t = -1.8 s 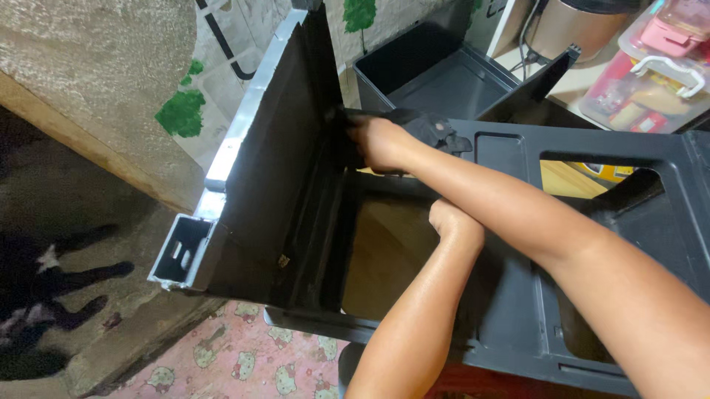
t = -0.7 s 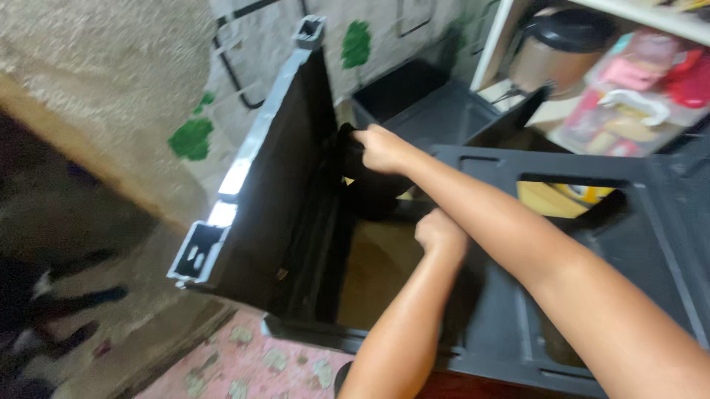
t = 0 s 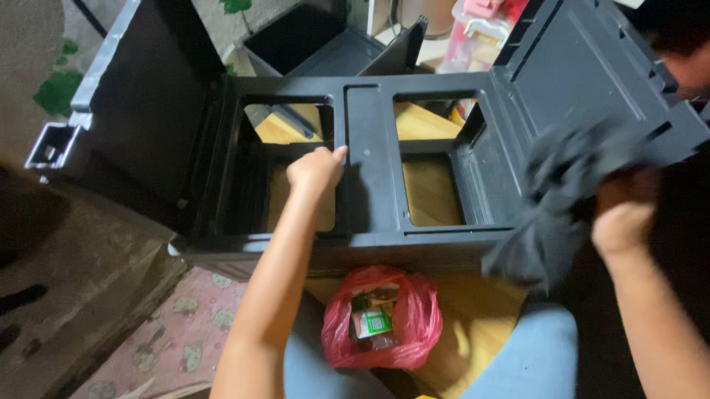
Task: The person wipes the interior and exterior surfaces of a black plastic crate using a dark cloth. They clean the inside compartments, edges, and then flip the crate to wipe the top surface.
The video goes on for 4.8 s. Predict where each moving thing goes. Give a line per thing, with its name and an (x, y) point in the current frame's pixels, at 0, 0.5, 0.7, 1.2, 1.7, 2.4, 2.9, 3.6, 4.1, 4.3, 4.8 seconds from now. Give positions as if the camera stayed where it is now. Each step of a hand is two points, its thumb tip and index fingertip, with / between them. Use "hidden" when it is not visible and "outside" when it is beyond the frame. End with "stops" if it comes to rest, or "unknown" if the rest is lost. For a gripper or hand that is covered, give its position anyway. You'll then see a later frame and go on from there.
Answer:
black plastic crate frame: (372, 177) (379, 173) (380, 175) (379, 168) (368, 166) (381, 169) (373, 169) (373, 169) (368, 174) (370, 172) (398, 171)
dark cloth: (560, 199) (334, 246) (292, 247) (377, 202) (391, 188) (404, 219) (500, 217) (581, 278) (515, 283) (515, 275) (572, 239)
red plastic bag of trash: (382, 318) (382, 318) (382, 318) (382, 318) (382, 318) (382, 318) (394, 310) (427, 307) stops
left hand: (342, 146)/(323, 160) (270, 214)/(270, 235) (269, 217)/(269, 237) (271, 219)/(274, 238) (271, 220)/(274, 236) (270, 219)/(273, 236) (389, 313)/(350, 295) (205, 276)/(198, 262) (212, 249)/(231, 255) (219, 249)/(233, 255) (197, 256)/(210, 257)
right hand: (591, 187)/(593, 175) (359, 267)/(360, 250) (312, 250)/(301, 234) (370, 195)/(367, 181) (394, 184)/(384, 171) (357, 256)/(349, 238) (465, 239)/(473, 218) (613, 264)/(642, 268) (546, 240)/(543, 229) (539, 246)/(547, 231) (584, 199)/(602, 186)

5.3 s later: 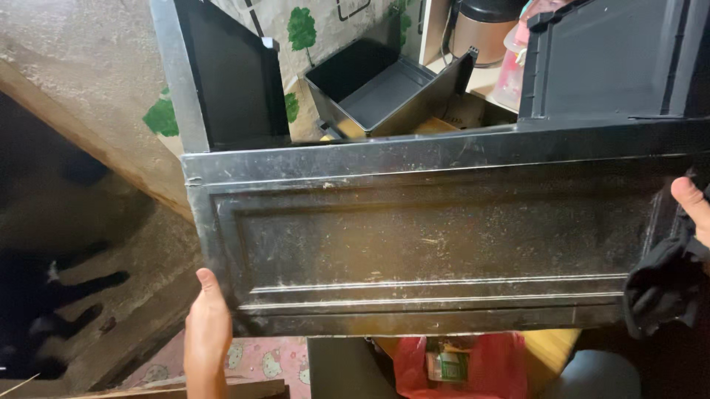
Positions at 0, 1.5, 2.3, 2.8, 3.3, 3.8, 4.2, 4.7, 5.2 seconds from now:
black plastic crate frame: (438, 205) (433, 180) (436, 208) (448, 205) (436, 185) (437, 180) (459, 171) (451, 183) (449, 184)
dark cloth: (666, 283) (642, 112) (445, 178) (374, 163) (578, 124) (564, 127) (325, 146) (461, 132) (534, 116)
left hand: (201, 270)/(212, 283) (217, 188)/(210, 196) (284, 251)/(247, 236) (283, 251)/(247, 236) (184, 260)/(128, 232) (276, 132)/(237, 141) (276, 138)/(240, 144) (273, 138)/(238, 116) (277, 136)/(235, 123)
right hand: (669, 186)/(661, 199) (615, 58)/(645, 30) (394, 174)/(396, 123) (355, 146)/(343, 124) (548, 106)/(570, 83) (516, 96)/(533, 74) (257, 126)/(262, 108) (429, 105)/(433, 83) (469, 95)/(486, 83)

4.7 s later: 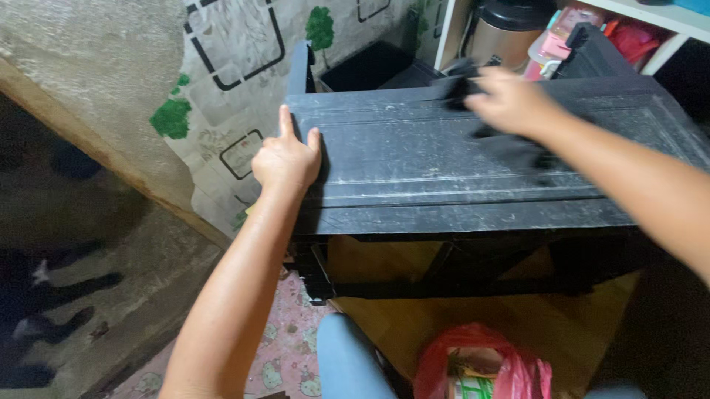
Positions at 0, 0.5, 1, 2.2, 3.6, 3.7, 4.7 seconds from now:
black plastic crate frame: (483, 183) (481, 184) (482, 193) (498, 175) (488, 191) (486, 183) (499, 188)
dark cloth: (505, 133) (582, 120) (437, 144) (372, 136) (410, 130) (463, 128) (381, 102)
left hand: (316, 131)/(277, 106) (322, 130)/(275, 113) (321, 131)/(276, 115) (319, 131)/(275, 116) (327, 133)/(275, 129) (327, 132)/(277, 128) (326, 132)/(277, 121)
right hand: (475, 104)/(478, 80) (516, 95)/(531, 84) (395, 117)/(390, 96) (316, 117)/(311, 100) (342, 117)/(341, 104) (402, 112)/(399, 99) (302, 117)/(301, 101)

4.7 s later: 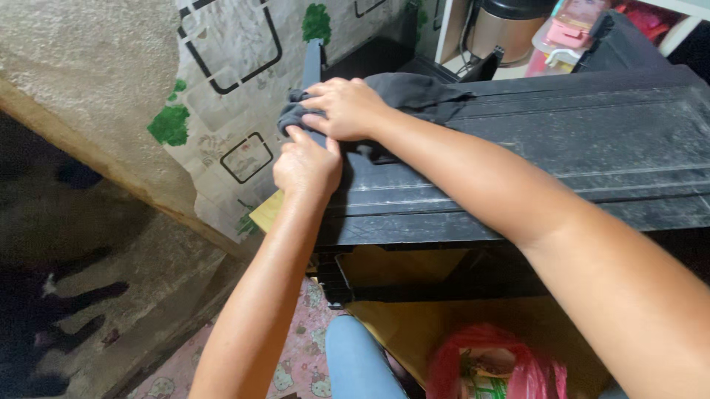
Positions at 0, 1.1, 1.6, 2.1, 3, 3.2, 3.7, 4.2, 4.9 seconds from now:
black plastic crate frame: (510, 188) (510, 180) (500, 189) (511, 186) (506, 194) (504, 184) (499, 188) (499, 195) (497, 182)
dark cloth: (388, 105) (704, 136) (439, 98) (683, 112) (467, 97) (593, 99) (703, 106) (426, 98) outside
left hand: (333, 138)/(283, 128) (317, 98)/(306, 92) (313, 104)/(307, 101) (312, 97)/(308, 99) (311, 95)/(305, 99) (309, 94)/(304, 99) (309, 93)/(303, 98) (306, 93)/(300, 101) (307, 90)/(300, 103)
right hand: (308, 123)/(307, 107) (650, 91)/(676, 82) (353, 114)/(359, 106) (593, 95)/(602, 86) (388, 110)/(396, 108) (497, 96)/(513, 106) (606, 89)/(618, 96) (343, 115)/(355, 113) outside

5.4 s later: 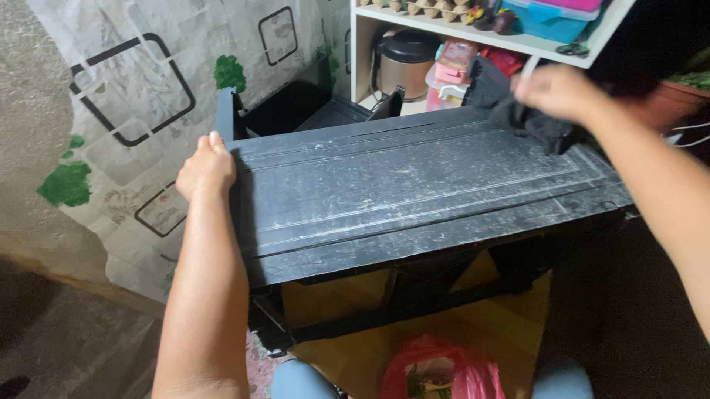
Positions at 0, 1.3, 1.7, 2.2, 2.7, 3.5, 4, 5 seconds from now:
dark cloth: (538, 122) (570, 130) (497, 122) (291, 129) (425, 115) (279, 127) (444, 117) (267, 161)
left hand: (214, 134)/(212, 147) (214, 134)/(214, 146) (214, 132)/(214, 145) (212, 130)/(218, 149) (202, 130)/(228, 145) (185, 134)/(224, 168) (188, 133)/(225, 163) (212, 113)/(187, 105)
right hand: (518, 93)/(521, 88) (539, 113)/(552, 109) (415, 126)/(423, 123) (231, 151)/(235, 148) (407, 120)/(403, 108) (231, 157)/(227, 155) (427, 118)/(421, 117) (229, 160)/(215, 145)

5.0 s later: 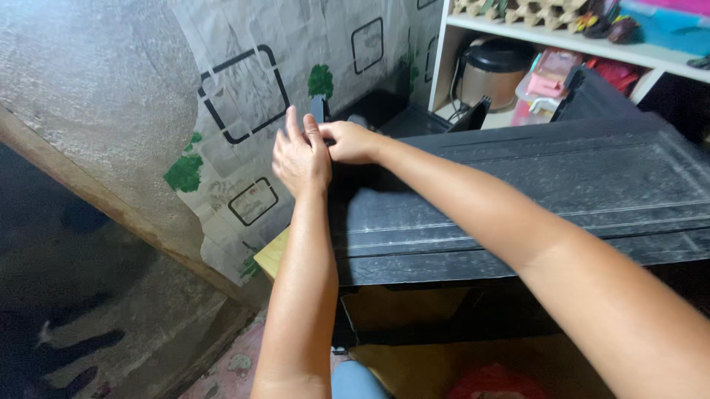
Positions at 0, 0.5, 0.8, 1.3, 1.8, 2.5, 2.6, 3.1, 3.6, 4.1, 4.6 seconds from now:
black plastic crate frame: (505, 211) (505, 211) (500, 210) (506, 195) (501, 207) (478, 219) (481, 215) (488, 217) (492, 214) (489, 212) (488, 219)
dark cloth: (349, 161) (374, 149) (384, 209) (339, 126) (330, 175) (326, 172) (323, 192) (317, 209) (312, 194) (259, 271) (314, 188)
left hand: (310, 114)/(285, 104) (368, 138)/(355, 140) (390, 241)/(352, 229) (334, 132)/(317, 114) (325, 171)/(310, 166) (327, 165)/(312, 155) (323, 189)/(311, 175) (313, 203)/(305, 192) (308, 164)/(297, 164) (259, 258)/(245, 252) (322, 186)/(309, 174)
right hand: (314, 157)/(302, 142) (463, 152)/(457, 134) (575, 120)/(608, 108) (592, 116)/(623, 110) (465, 128)/(472, 108) (399, 140)/(413, 138) stops

